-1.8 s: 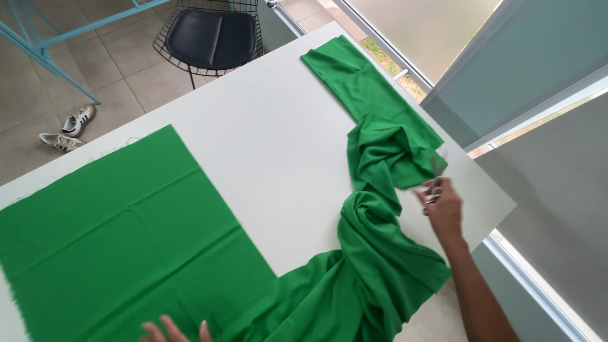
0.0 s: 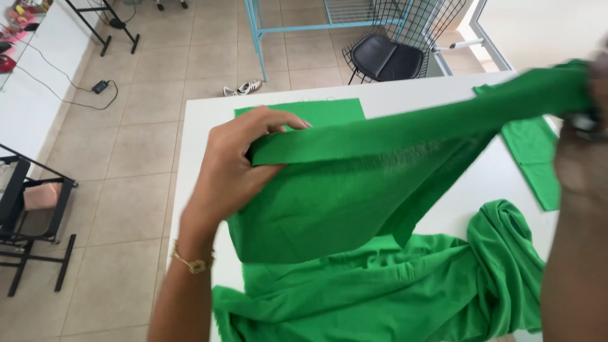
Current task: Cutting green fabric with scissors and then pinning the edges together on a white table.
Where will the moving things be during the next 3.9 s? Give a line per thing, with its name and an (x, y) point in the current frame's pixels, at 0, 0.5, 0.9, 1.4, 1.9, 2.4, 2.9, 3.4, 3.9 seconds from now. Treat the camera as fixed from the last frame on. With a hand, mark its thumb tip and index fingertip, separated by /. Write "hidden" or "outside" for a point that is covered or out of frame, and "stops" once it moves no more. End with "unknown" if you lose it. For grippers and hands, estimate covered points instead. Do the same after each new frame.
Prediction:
metal scissors: (587, 125) (522, 61) (442, 195) (414, 214) (418, 182) (410, 215) (414, 218) (420, 218) (415, 219)
cut green fabric panel: (366, 181) (336, 86) (329, 163) (323, 175) (324, 168) (322, 173) stops
left hand: (275, 151)/(295, 130) (223, 74)/(247, 53) (266, 224)/(281, 204) (274, 237)/(266, 231) (281, 194)/(284, 183) (283, 232)/(280, 215) (280, 241)/(277, 224) (277, 242)/(273, 225) (277, 242)/(271, 224)
right hand: (565, 91)/(585, 70) (491, 43)/(515, 36) (416, 197)/(427, 193) (400, 227)/(408, 221) (399, 193)/(411, 189) (395, 224)/(408, 220) (398, 228)/(410, 226) stops

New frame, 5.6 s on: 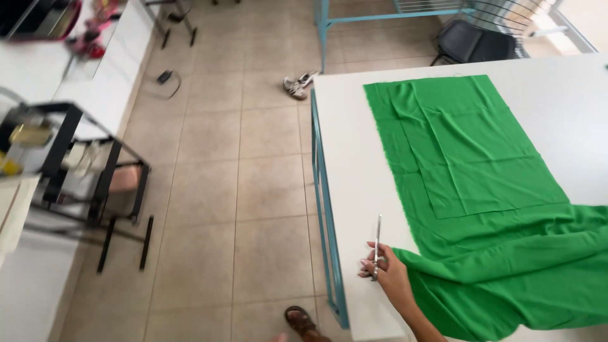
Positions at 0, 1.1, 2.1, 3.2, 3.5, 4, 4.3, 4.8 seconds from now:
metal scissors: (377, 249) (303, 120) (344, 83) (348, 76) (347, 78) (350, 79) (351, 83) (356, 84)
right hand: (363, 261)/(367, 243) (288, 115)/(302, 118) (340, 74)/(338, 79) (344, 67)/(338, 73) (342, 69)/(338, 75) (346, 71)/(340, 76) (350, 75)/(344, 81) (353, 76)/(347, 82)

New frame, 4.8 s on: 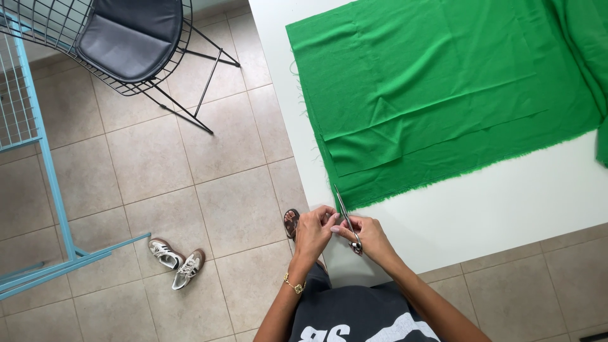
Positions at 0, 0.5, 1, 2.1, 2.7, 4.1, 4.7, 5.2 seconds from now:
metal scissors: (348, 220) (344, 211) (342, 205) (340, 194) (338, 187) (330, 167) (328, 159) (326, 151)
right hand: (334, 227)/(343, 234) (332, 219)/(342, 228) (326, 213)/(337, 219) (323, 199)/(331, 208) (320, 193)/(329, 200) (314, 178)/(323, 184) (311, 166)/(319, 175) (309, 159)/(318, 168)

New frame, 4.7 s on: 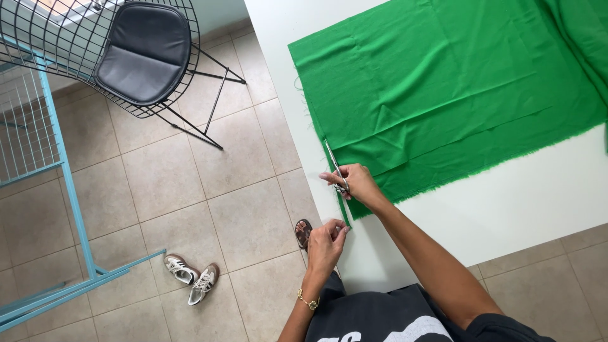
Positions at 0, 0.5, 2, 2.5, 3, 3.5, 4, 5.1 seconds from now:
metal scissors: (336, 168) (335, 161) (326, 141) (324, 137) (322, 132) (320, 126) (318, 119) (321, 130)
thin green fabric strip: (342, 204) (341, 201) (338, 192) (335, 188) (336, 187) (334, 185) (332, 181) (330, 176)
right hand: (320, 176)/(329, 184) (318, 169)/(327, 177) (307, 146)/(318, 157) (305, 138)/(316, 151) (304, 135)/(315, 148) (302, 129)/(314, 141) (299, 123)/(312, 136) (307, 140)/(318, 148)

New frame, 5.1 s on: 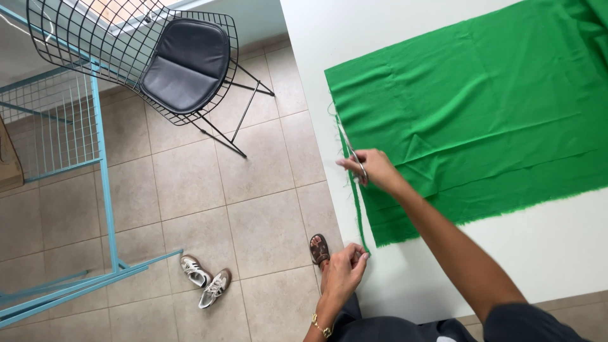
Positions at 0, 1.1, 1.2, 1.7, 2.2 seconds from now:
metal scissors: (352, 154) (417, 214) (411, 227) (412, 173) outside
thin green fabric strip: (357, 199) (352, 238) (348, 250) (342, 291) outside
left hand: (366, 255)/(363, 258) (350, 289)/(349, 289) (340, 298)/(342, 298) (320, 316)/(323, 314) outside
right hand: (338, 162)/(348, 171) (404, 231)/(412, 211) (400, 239)/(402, 228) (400, 186)/(399, 179) outside

